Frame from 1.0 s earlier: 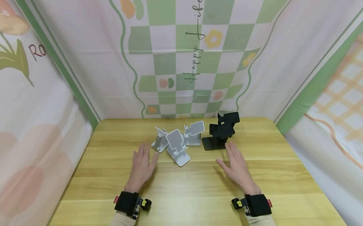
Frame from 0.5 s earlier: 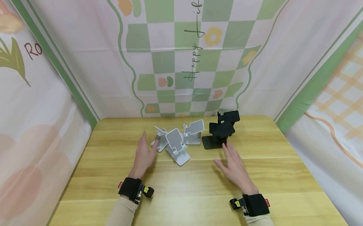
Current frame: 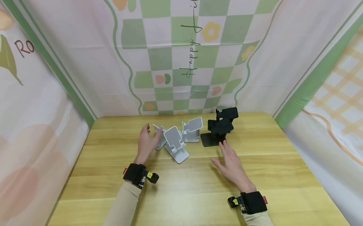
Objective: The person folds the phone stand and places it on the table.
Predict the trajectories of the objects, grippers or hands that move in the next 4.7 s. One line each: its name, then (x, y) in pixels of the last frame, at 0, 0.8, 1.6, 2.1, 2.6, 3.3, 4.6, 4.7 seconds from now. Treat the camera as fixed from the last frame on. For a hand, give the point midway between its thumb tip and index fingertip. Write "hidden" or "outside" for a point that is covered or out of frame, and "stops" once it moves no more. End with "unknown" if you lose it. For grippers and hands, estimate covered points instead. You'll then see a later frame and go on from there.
white folding phone stand: (161, 137) (161, 136) (158, 135) (151, 130) (153, 134) (162, 138) (175, 142) (175, 142)
left hand: (160, 127) (166, 131) (159, 132) (149, 124) (152, 123) (163, 124) (185, 131) (185, 133)

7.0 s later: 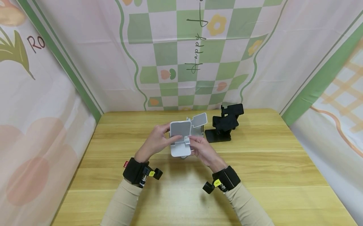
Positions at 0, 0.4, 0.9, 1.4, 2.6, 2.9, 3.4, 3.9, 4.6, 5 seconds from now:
left hand: (187, 134) (187, 131) (186, 130) (186, 130) (191, 130) (190, 129) (190, 130) (192, 134) (193, 142) (194, 145)

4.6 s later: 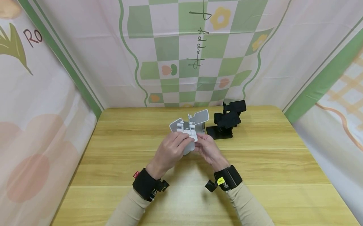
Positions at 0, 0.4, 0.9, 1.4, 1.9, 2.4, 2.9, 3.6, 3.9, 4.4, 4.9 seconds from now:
white folding phone stand: (188, 136) (188, 135) (189, 135) (189, 135) (190, 135) (188, 138) (187, 139) (187, 139) (187, 140) (186, 141) (184, 144)
left hand: (194, 140) (195, 143) (197, 146) (196, 146) (182, 131) (188, 135) (189, 135) (189, 136) (189, 137) (188, 139) (184, 141)

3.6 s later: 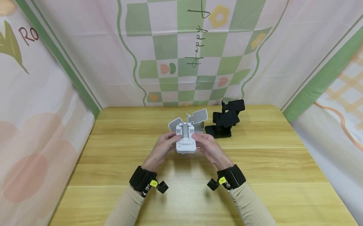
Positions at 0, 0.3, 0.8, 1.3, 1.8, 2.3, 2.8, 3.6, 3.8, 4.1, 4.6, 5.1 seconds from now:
white folding phone stand: (185, 138) (185, 139) (185, 140) (183, 143) (168, 151) (161, 162) (160, 162) (159, 163) (162, 162) stops
white folding phone stand: (173, 126) (173, 126) (173, 126) (173, 126) (173, 126) (173, 126) (173, 126) (173, 126) (173, 126) (173, 126) (173, 126) (185, 136)
left hand: (188, 135) (187, 136) (187, 139) (183, 140) (167, 150) (159, 161) (159, 162) (158, 164) (157, 161) (156, 147) (170, 126) (182, 125)

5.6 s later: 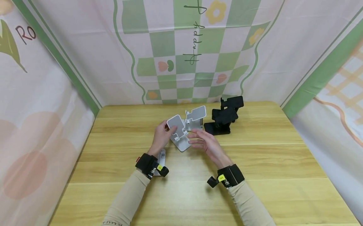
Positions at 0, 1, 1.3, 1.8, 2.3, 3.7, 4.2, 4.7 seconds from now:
white folding phone stand: (179, 132) (180, 131) (184, 133) (185, 135) (184, 135) (185, 137) (183, 139) (183, 140)
left hand: (180, 125) (184, 123) (189, 124) (191, 125) (192, 127) stops
right hand: (200, 132) (198, 132) (195, 133) (195, 135) (195, 134) (194, 137) (192, 138) (190, 139)

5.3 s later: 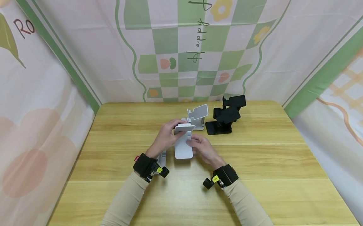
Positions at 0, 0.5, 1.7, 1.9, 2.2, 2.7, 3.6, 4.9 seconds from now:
white folding phone stand: (184, 141) (184, 139) (186, 140) (190, 136) stops
left hand: (192, 129) (193, 127) (196, 128) (198, 132) (199, 134) (199, 138) (201, 145) (190, 132)
right hand: (192, 140) (192, 139) (195, 138) (197, 134) (199, 133) stops

